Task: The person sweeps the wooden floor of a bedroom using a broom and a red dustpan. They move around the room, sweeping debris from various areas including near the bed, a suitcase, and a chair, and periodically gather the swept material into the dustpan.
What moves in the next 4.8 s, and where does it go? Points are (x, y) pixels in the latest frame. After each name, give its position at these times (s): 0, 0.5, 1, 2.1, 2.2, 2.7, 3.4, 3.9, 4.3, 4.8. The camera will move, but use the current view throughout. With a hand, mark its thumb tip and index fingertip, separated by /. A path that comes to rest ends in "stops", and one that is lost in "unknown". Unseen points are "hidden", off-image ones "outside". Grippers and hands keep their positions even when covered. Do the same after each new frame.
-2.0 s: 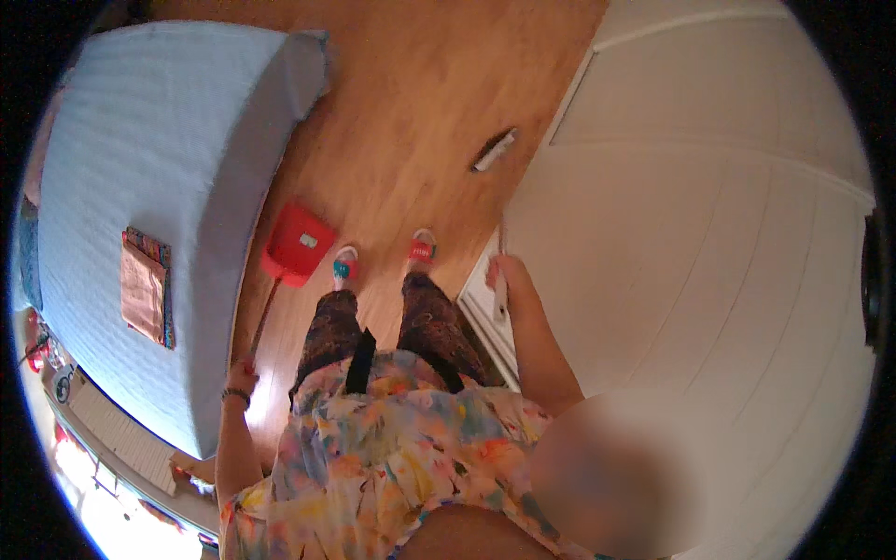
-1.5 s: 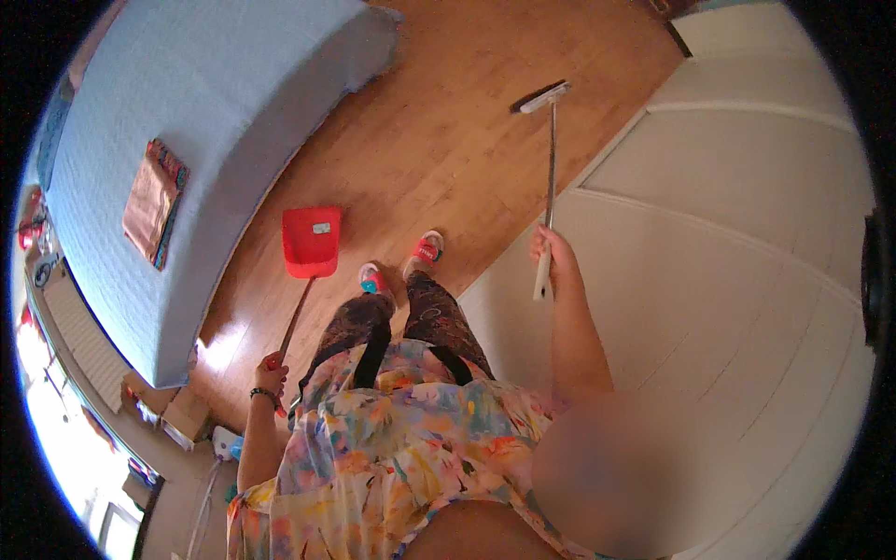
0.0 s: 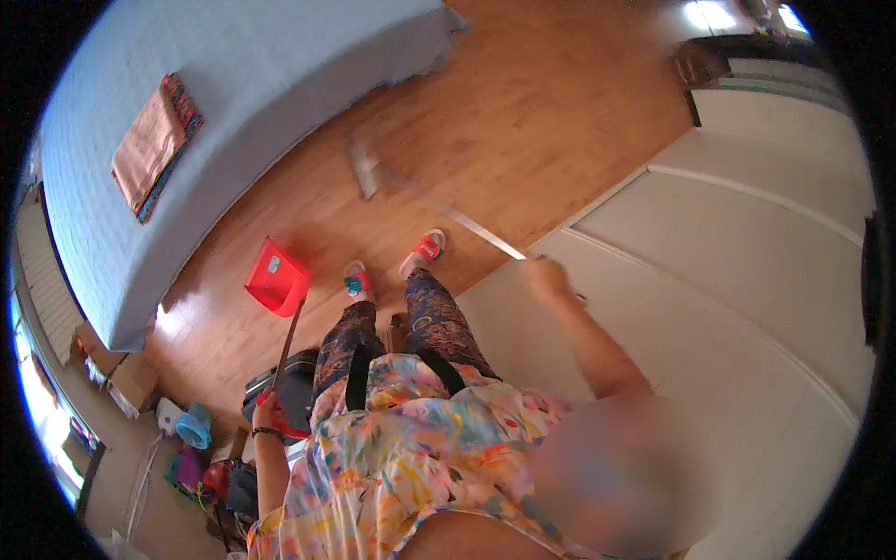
long-handled broom: (455, 216) (534, 182) (465, 252) (462, 141) (523, 123) (485, 142) (610, 114) (609, 123) (546, 220) (570, 91)
red long-handled dustpan: (279, 279) (287, 253) (327, 222) (341, 194) (338, 177) (365, 125) (474, 83) (566, 36) (562, 24) (564, 32)
left hand: (271, 391)/(270, 384) (278, 369)/(275, 361) (293, 343)/(290, 334) (258, 270)/(261, 273) (263, 254)/(266, 253) (279, 229)/(282, 218) (392, 132)/(393, 129) (490, 31)/(485, 32) (507, 10)/(504, 9) (515, 9)/(511, 8)
right hand: (528, 264)/(530, 264) (602, 235)/(600, 226) (530, 272)/(537, 274) (515, 167)/(514, 172) (583, 173)/(582, 179) (554, 182)/(551, 178) (661, 167)/(657, 160) (620, 221)/(620, 214) (502, 261)/(496, 265) (570, 85)/(567, 85)

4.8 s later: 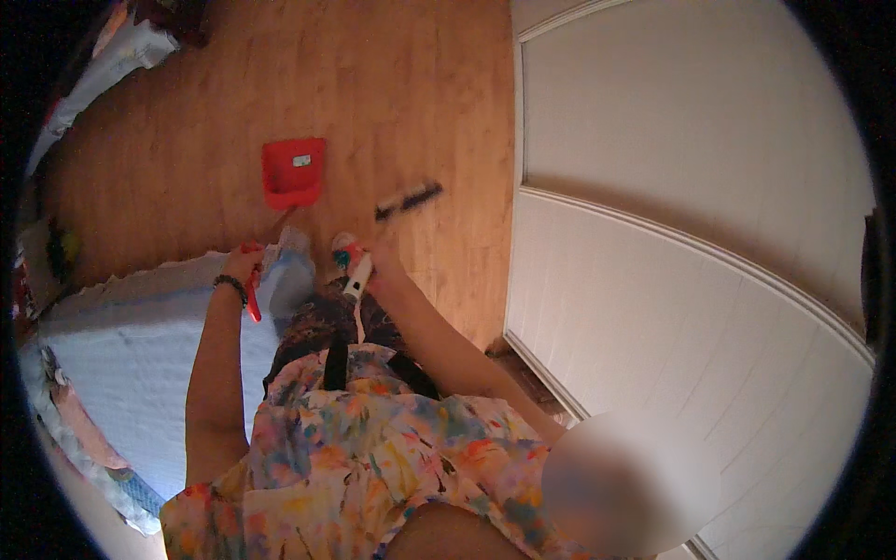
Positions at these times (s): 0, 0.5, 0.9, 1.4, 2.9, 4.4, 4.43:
long-handled broom: (378, 245) (498, 247) (447, 145) (482, 141) (528, 1) outside outside
red long-handled dustpan: (294, 174) (296, 171) (300, 165) (298, 158) (289, 154) (308, 147) (307, 146)
left hand: (263, 251)/(261, 250) (270, 251)/(267, 250) (262, 260)/(260, 261) (259, 260)/(258, 259) (325, 282)/(319, 279) (374, 248)/(369, 248) (374, 246)/(369, 246)
right hand: (371, 240)/(369, 244) (492, 282)/(500, 287) (447, 188)/(452, 193) (486, 157)/(495, 165) (534, 20)/(539, 21) outside outside

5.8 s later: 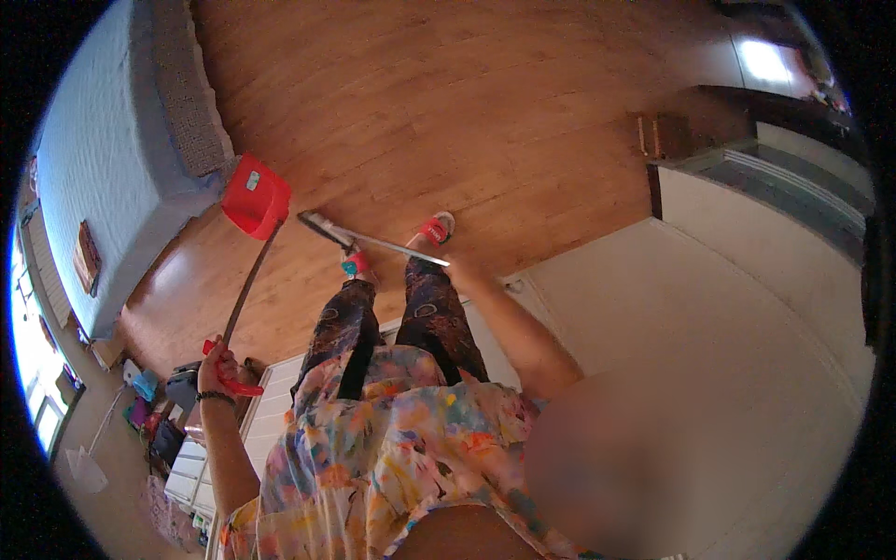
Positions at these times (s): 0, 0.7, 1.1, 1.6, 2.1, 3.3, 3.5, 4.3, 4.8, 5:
long-handled broom: (385, 244) (501, 153) (304, 207) (453, 132) (265, 124) (442, 25) (508, 20) (504, 19) outside outside
red long-handled dustpan: (256, 200) (263, 258) (254, 273) (233, 267) (231, 241) (243, 151) (247, 131) (251, 69) (294, 27) (308, 28)
left hand: (219, 341)/(220, 336) (251, 354)/(250, 356) (250, 356)/(249, 359) (251, 355)/(251, 355) (248, 356)/(246, 351) (235, 295)/(233, 288) (227, 274)/(226, 267) (190, 193)/(191, 187) (206, 138)/(208, 133) (215, 134)/(217, 128)
right hand: (458, 264)/(461, 260) (566, 231)/(569, 232) (360, 214)/(362, 210) (494, 193)/(497, 189) (330, 124)/(335, 125) (487, 76)/(487, 86) (533, 85)/(533, 88) (504, 71)/(501, 81) (498, 51)/(500, 59) (517, 45)/(523, 54)

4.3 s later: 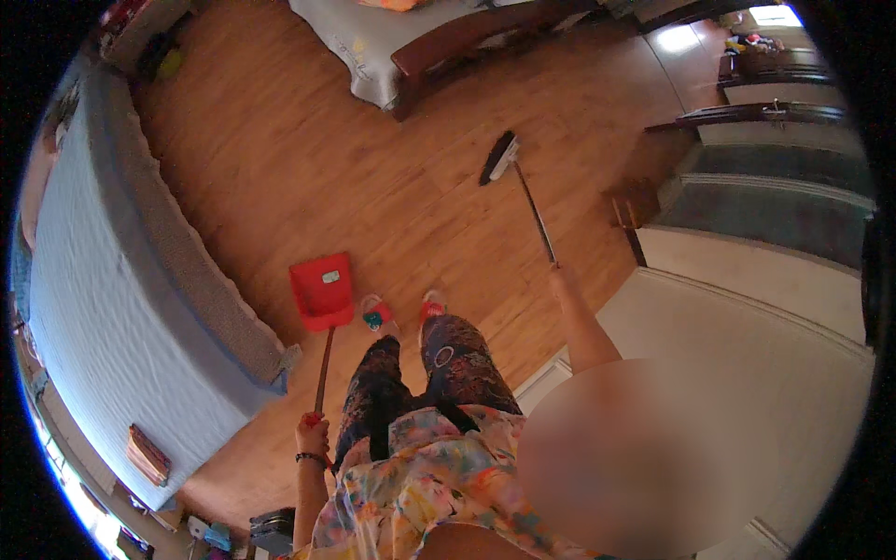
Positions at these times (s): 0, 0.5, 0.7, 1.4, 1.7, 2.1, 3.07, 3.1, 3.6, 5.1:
long-handled broom: (533, 210) (492, 166) (499, 158) (494, 121) (573, 155) (523, 139) (582, 187) (584, 188) (542, 230) (234, 6)
red long-handled dustpan: (322, 293) (349, 243) (357, 236) (369, 226) (380, 215) (417, 185) (472, 137) (474, 136) (468, 111) hidden
left hand: (325, 423)/(321, 417) (329, 381)/(326, 374) (329, 371)/(326, 365) (329, 364)/(327, 357) (339, 353)/(336, 346) (345, 308)/(339, 303) (404, 183)/(394, 178) (406, 178)/(396, 175) (441, 102)/(439, 85) (183, 249)/(185, 255)
right hand: (548, 266)/(544, 271) (523, 226)/(524, 229) (535, 214)/(538, 218) (537, 172)/(539, 181) (586, 205)/(585, 214) (562, 197)/(564, 204) (606, 259)/(607, 263) (608, 262)/(608, 267) (580, 321)/(576, 327) (266, 16)/(273, 14)

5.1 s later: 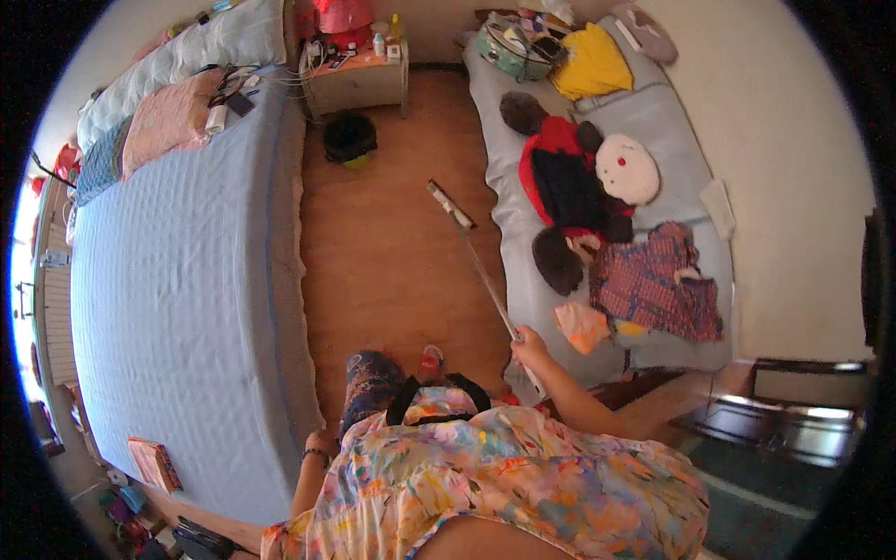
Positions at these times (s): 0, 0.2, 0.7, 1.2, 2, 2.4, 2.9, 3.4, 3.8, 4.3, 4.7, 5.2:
long-handled broom: (484, 276) (472, 216) (451, 115) (469, 76) (458, 91) (452, 74) (431, 68) (477, 132) (456, 86) (461, 191) (430, 125) (475, 303)
left hand: (335, 437)/(331, 435) (333, 417)/(330, 417) (328, 266)/(329, 267) (381, 251)/(381, 253) (382, 239)/(383, 243) (383, 248)/(383, 251) (380, 255)/(381, 258) (362, 226)/(363, 229) (336, 203)/(338, 204) (262, 248)/(260, 255) (266, 213)/(265, 219) (273, 239)/(274, 240)
right hand: (510, 343)/(512, 332) (496, 270)/(497, 263) (470, 141)/(473, 140) (475, 102)/(474, 98) (475, 112)/(476, 110) (470, 89)/(466, 91) (439, 79)/(440, 80) (527, 145)/(519, 142) (466, 103)/(468, 103) (461, 223)/(468, 220) (436, 187)/(443, 182) (451, 367)/(463, 353)

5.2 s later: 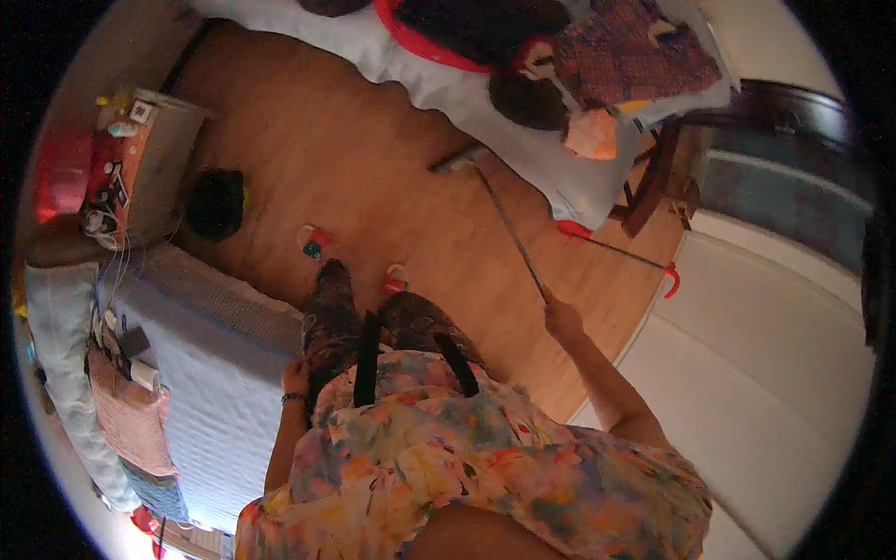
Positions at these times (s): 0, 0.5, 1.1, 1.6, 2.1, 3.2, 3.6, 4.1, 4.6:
long-handled broom: (510, 228) (464, 156) (545, 306) (414, 227) (554, 326) (209, 137) (192, 136) (209, 103) (253, 193)
left hand: (306, 363)/(305, 360) (309, 389)/(306, 386) (300, 379)/(299, 375) (302, 383)/(299, 379) (310, 376)/(308, 372) (345, 345)/(348, 345) (396, 293)/(396, 290) (455, 197)/(454, 195) (490, 187)/(489, 185)
right hand: (546, 307)/(543, 284) (466, 207)/(469, 187) (544, 373)/(545, 358) (463, 297)/(466, 280) (567, 387)/(572, 374) (260, 122)/(260, 113) (209, 131)/(213, 127) (232, 69)/(237, 64) (269, 148)/(273, 140)

